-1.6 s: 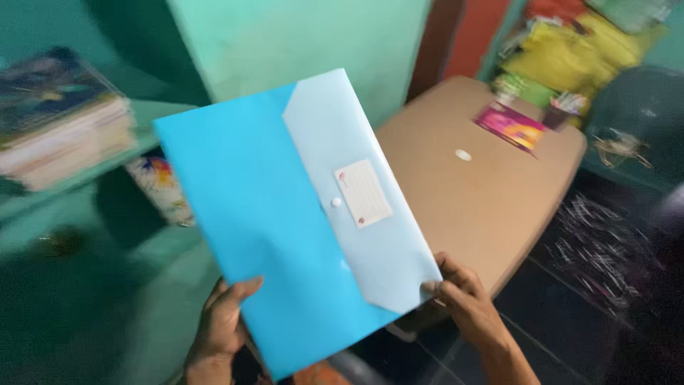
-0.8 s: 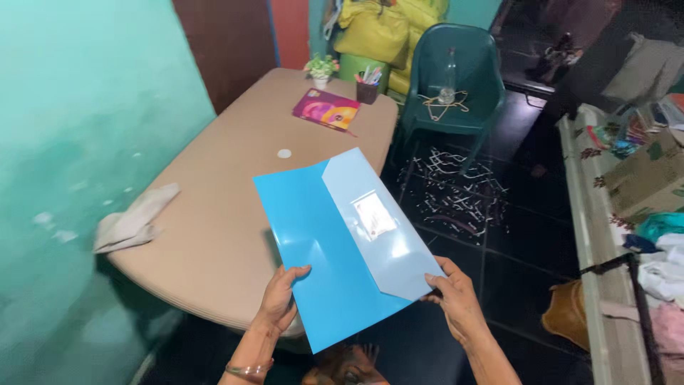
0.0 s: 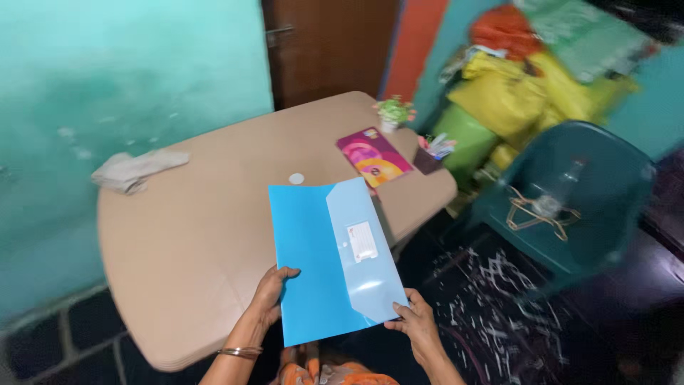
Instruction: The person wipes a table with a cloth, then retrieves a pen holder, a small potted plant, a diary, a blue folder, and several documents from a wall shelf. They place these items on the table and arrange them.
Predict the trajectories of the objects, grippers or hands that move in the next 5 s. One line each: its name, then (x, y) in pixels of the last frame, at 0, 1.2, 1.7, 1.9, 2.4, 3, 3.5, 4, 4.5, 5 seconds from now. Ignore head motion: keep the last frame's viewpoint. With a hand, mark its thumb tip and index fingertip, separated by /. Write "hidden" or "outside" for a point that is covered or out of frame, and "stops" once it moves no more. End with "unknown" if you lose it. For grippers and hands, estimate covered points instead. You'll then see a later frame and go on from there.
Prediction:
blue plastic folder: (331, 262) (309, 208) (306, 209) (305, 210) (306, 207) (307, 209) (286, 224) (292, 216) (296, 207) (306, 202)
left hand: (296, 269)/(304, 262) (272, 245)/(269, 240) (273, 252)/(270, 248) (274, 253)/(271, 251) (276, 251)/(272, 250) (278, 250)/(271, 250) (335, 262)/(333, 259) (293, 265)/(258, 256) (283, 258)/(264, 229) (277, 247)/(270, 218)
right hand: (395, 302)/(392, 294) (358, 235)/(358, 233) (357, 237)/(360, 234) (357, 236)/(360, 234) (358, 235)/(360, 232) (360, 241)/(363, 237) (345, 202)/(347, 184) (345, 215)/(346, 194) (343, 233)/(340, 213) (350, 225)/(352, 203)

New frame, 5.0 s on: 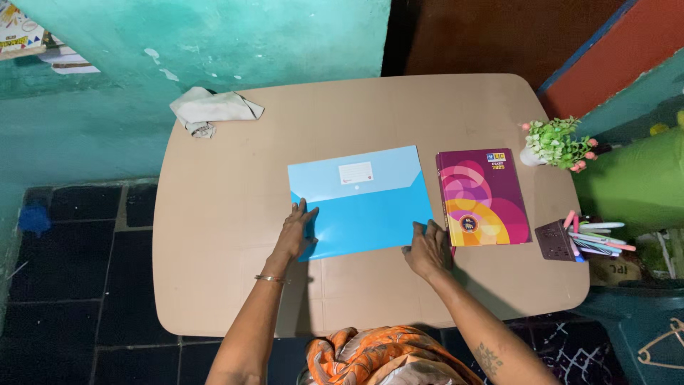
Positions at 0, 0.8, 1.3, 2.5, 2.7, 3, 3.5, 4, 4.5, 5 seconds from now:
blue plastic folder: (362, 203) (364, 206) (361, 206) (351, 211) (343, 204) (349, 194) (350, 192) (351, 193) (362, 197) (376, 215)
left hand: (316, 245)/(317, 210) (316, 243)/(320, 207) (313, 243)/(316, 206) (288, 201)/(287, 197) (283, 179)/(284, 174) (294, 168)/(297, 164) (306, 171)/(307, 169) (317, 165)/(320, 161) (327, 135)/(336, 120) (317, 220)/(307, 218)
right hand: (405, 248)/(417, 221) (415, 253)/(426, 230) (407, 263)/(422, 233) (409, 281)/(408, 265) (405, 274)/(411, 256) (409, 238)/(429, 205) (402, 229)/(419, 192) (396, 223)/(411, 179) (408, 218)/(402, 205) (410, 226)/(414, 215)

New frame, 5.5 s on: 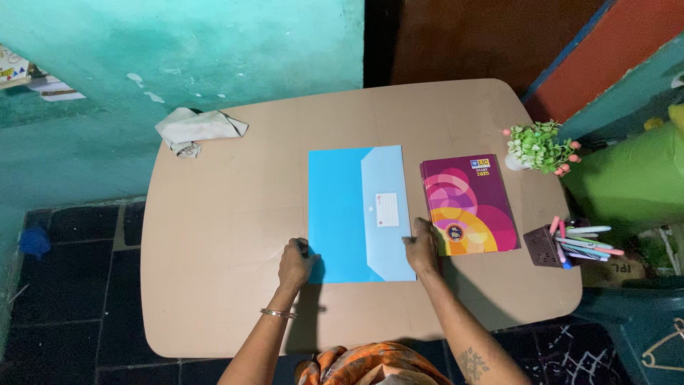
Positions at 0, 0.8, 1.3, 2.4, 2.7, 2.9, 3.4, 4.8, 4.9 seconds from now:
blue plastic folder: (359, 214) (358, 208) (355, 207) (342, 215) (342, 215) (342, 215) (342, 215) hidden hidden
left hand: (318, 256)/(303, 245) (325, 265)/(304, 251) (319, 266)/(304, 253) (296, 290)/(280, 275) (227, 341)/(218, 323) (155, 375)/(150, 356) outside/(2, 325) outside outside
right hand: (406, 238)/(416, 218) (408, 264)/(411, 241) (409, 272)/(409, 245) (343, 292)/(346, 261) (266, 309)/(267, 283) (208, 321)/(207, 297) (80, 261)/(81, 242) outside outside

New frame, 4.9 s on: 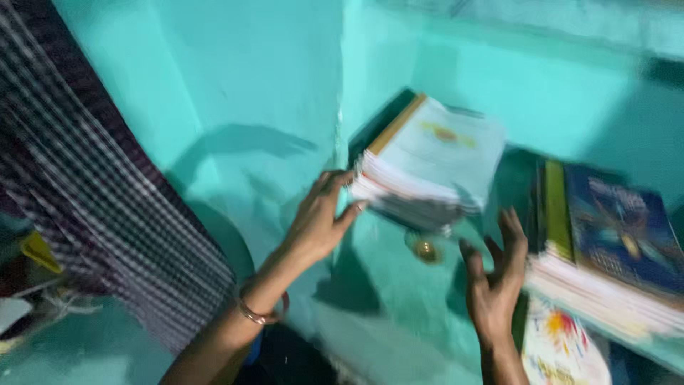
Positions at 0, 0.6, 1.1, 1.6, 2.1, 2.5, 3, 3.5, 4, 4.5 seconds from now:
white booklet with tan spine: (438, 150) (438, 150) (438, 150) (442, 160) (444, 159) (450, 158) (458, 150) (463, 153) (461, 157) (456, 166)
left hand: (363, 208)/(351, 179) (379, 182)/(367, 161) (380, 172)/(381, 161) (387, 159)/(383, 147) (388, 172)/(377, 163) (387, 153)/(397, 149) (424, 169)/(431, 132) (429, 182)/(440, 133) (415, 179)/(426, 135) (405, 182)/(407, 172)
right hand: (471, 255)/(507, 220) (461, 229)/(479, 210) (455, 233)/(477, 211) (459, 234)/(475, 209) (454, 236)/(475, 210) (453, 238)/(479, 211) (451, 235)/(477, 209) (453, 236)/(480, 210) (463, 240)/(507, 213) (528, 256)/(504, 233)

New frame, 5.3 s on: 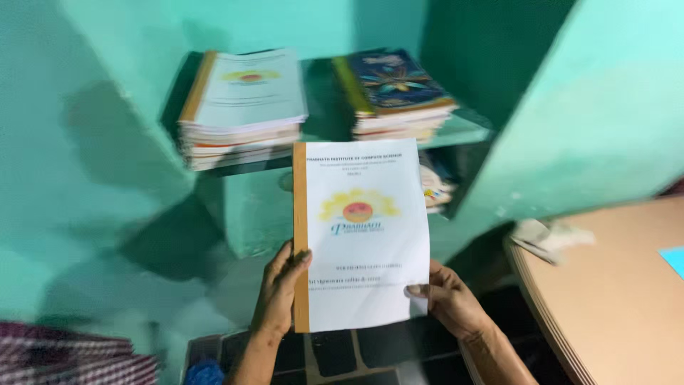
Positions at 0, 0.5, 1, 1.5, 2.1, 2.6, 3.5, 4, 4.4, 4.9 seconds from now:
white booklet with tan spine: (361, 235) outside outside outside outside outside outside outside outside outside
left hand: (309, 255)/(314, 239) outside/(563, 383) outside outside outside outside outside/(682, 293) outside/(672, 301) outside/(679, 300) outside
right hand: (410, 284)/(400, 261) outside outside outside outside outside outside outside outside outside

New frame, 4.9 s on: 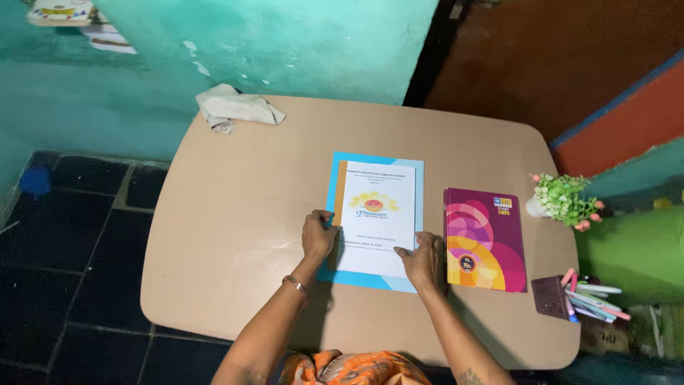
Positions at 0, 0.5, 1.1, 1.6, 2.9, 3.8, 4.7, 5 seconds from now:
left hand: (336, 229)/(328, 218) (321, 266)/(310, 253) (136, 296)/(131, 278) outside outside outside outside outside
right hand: (397, 250)/(419, 235) (355, 265)/(364, 244) (179, 271)/(182, 253) (70, 205)/(79, 197) outside outside outside outside

